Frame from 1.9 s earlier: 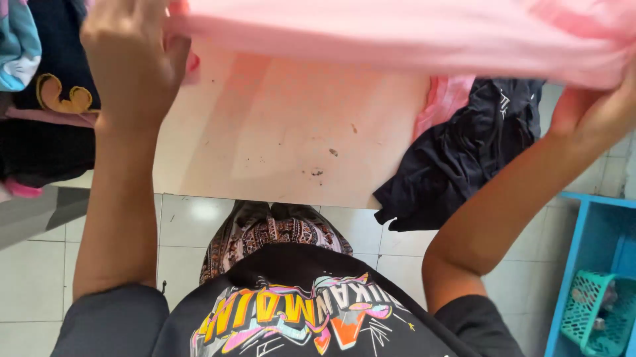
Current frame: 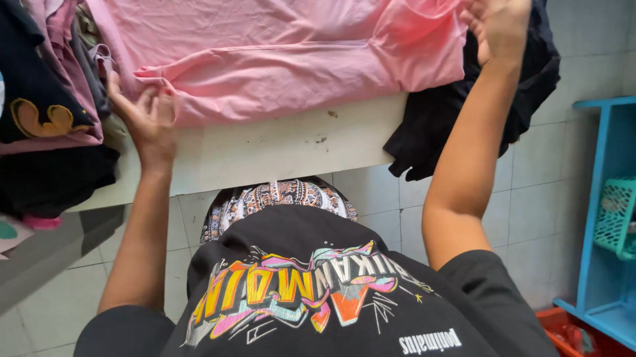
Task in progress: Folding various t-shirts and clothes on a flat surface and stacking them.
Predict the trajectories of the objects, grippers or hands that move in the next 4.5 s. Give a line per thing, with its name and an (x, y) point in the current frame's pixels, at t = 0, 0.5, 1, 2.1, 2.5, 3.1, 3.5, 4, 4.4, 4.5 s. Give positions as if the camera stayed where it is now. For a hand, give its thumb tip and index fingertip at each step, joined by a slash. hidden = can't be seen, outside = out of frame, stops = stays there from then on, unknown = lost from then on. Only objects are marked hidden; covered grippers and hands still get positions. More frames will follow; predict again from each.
pink t-shirt with bear lettering: (283, 50) (298, 33) (302, 11) outside (308, 32) (287, 11) (310, 3) (289, 34) (294, 38) (287, 38)
left hand: (166, 90)/(135, 78) (221, 110)/(182, 71) (211, 74)/(195, 34) outside (211, 51)/(202, 24) (250, 108)/(219, 74) (260, 97)/(274, 74) (250, 114)/(250, 113) (252, 121)/(265, 101) (252, 124)/(264, 114)

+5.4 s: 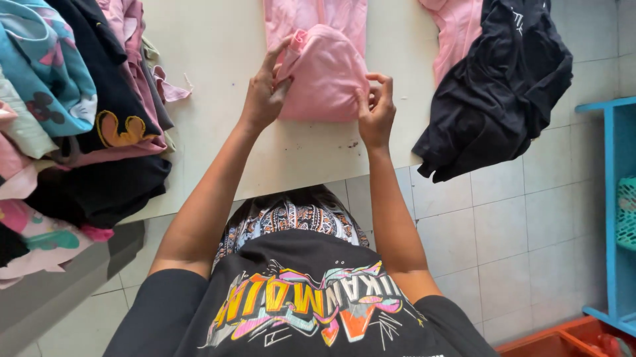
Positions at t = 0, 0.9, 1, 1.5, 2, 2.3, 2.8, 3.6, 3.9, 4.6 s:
pink t-shirt with bear lettering: (318, 55) (317, 64) (316, 67) (308, 92) (306, 90) (312, 87) (310, 92) (309, 78) (303, 87) (332, 67)
left hand: (286, 80)/(284, 39) (273, 121)/(267, 98) (265, 123)/(256, 99) (260, 168)/(264, 161) (332, 162)/(335, 129) (320, 142)/(318, 110) (267, 131)/(280, 125) (263, 73)/(265, 82) (267, 107)/(252, 87) (294, 94)/(323, 85)
right hand: (354, 89)/(362, 79) (356, 114)/(363, 123) (364, 116)/(369, 125) (355, 156)/(366, 159) (346, 89)/(358, 89) (359, 93)/(361, 89) (360, 130)/(347, 122) (365, 68)/(367, 67) (351, 89)/(371, 64) (325, 118)/(340, 65)

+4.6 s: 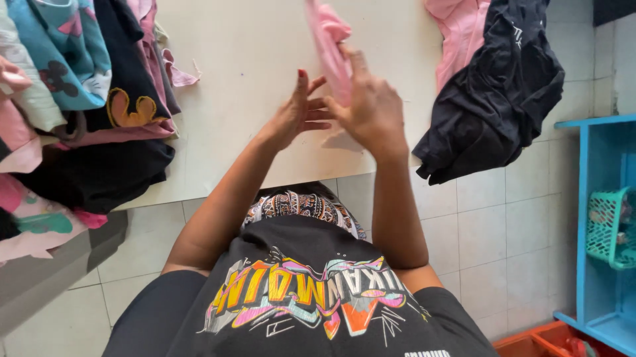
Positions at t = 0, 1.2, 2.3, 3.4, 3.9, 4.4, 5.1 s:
pink t-shirt with bear lettering: (332, 50) (311, 110) (297, 95) (209, 88) hidden hidden hidden
left hand: (293, 73)/(321, 72) (252, 64)/(254, 65) (272, 30)/outside (183, 98)/(130, 69) unknown
right hand: (322, 101)/(340, 48) (345, 74)/(358, 76) (346, 39)/(358, 22) (262, 93)/(287, 11) outside (440, 78)/(470, 57) (278, 105)/(276, 79)

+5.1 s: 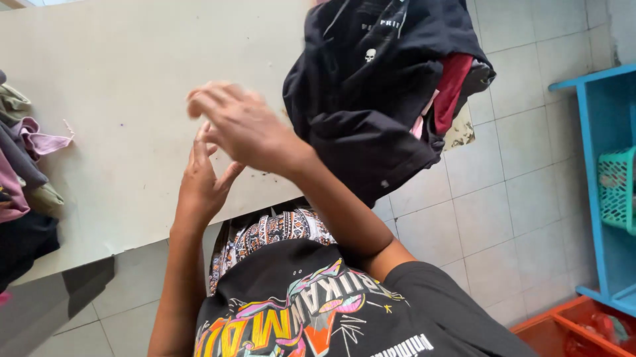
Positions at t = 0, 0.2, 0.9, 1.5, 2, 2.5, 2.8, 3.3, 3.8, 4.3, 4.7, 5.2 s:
black t-shirt with white print: (378, 84) (378, 84) (239, 95) (177, 104) (177, 83) (174, 90) (199, 113) (166, 79) (190, 126) (162, 144) (184, 136) (194, 123)
left hand: (246, 161)/(205, 122) (260, 162)/(235, 135) (158, 137)/(144, 125) (196, 169)/(164, 143) (200, 164)/(185, 155) unknown
right hand: (204, 137)/(193, 114) (374, 53)/(406, 18) (215, 18)/(221, 13) unknown

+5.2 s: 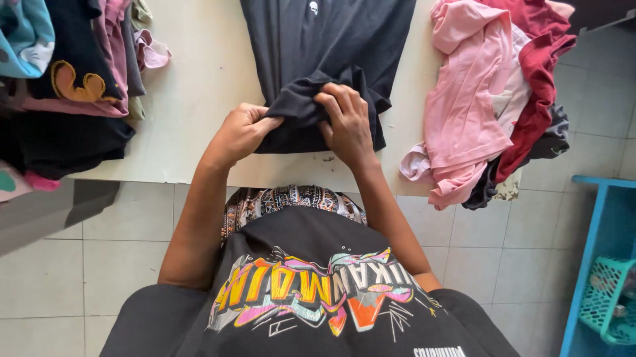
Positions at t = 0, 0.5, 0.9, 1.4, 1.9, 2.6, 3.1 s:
black t-shirt with white print: (323, 64) (326, 73) (348, 67) (333, 80) (321, 70) (335, 86) (328, 77)
left hand: (277, 120)/(279, 131) (324, 117)/(316, 115) (322, 58)/(335, 66) (322, 64)/(276, 22) (299, 88)/(302, 95) (308, 105)/(319, 93) (323, 56)/(329, 43)
right hand: (311, 122)/(318, 101) (340, 93)/(370, 101) (317, 143)/(339, 127) (327, 157)/(334, 157) (334, 112)/(357, 85) (407, 105)/(401, 97) (368, 101)/(369, 102)

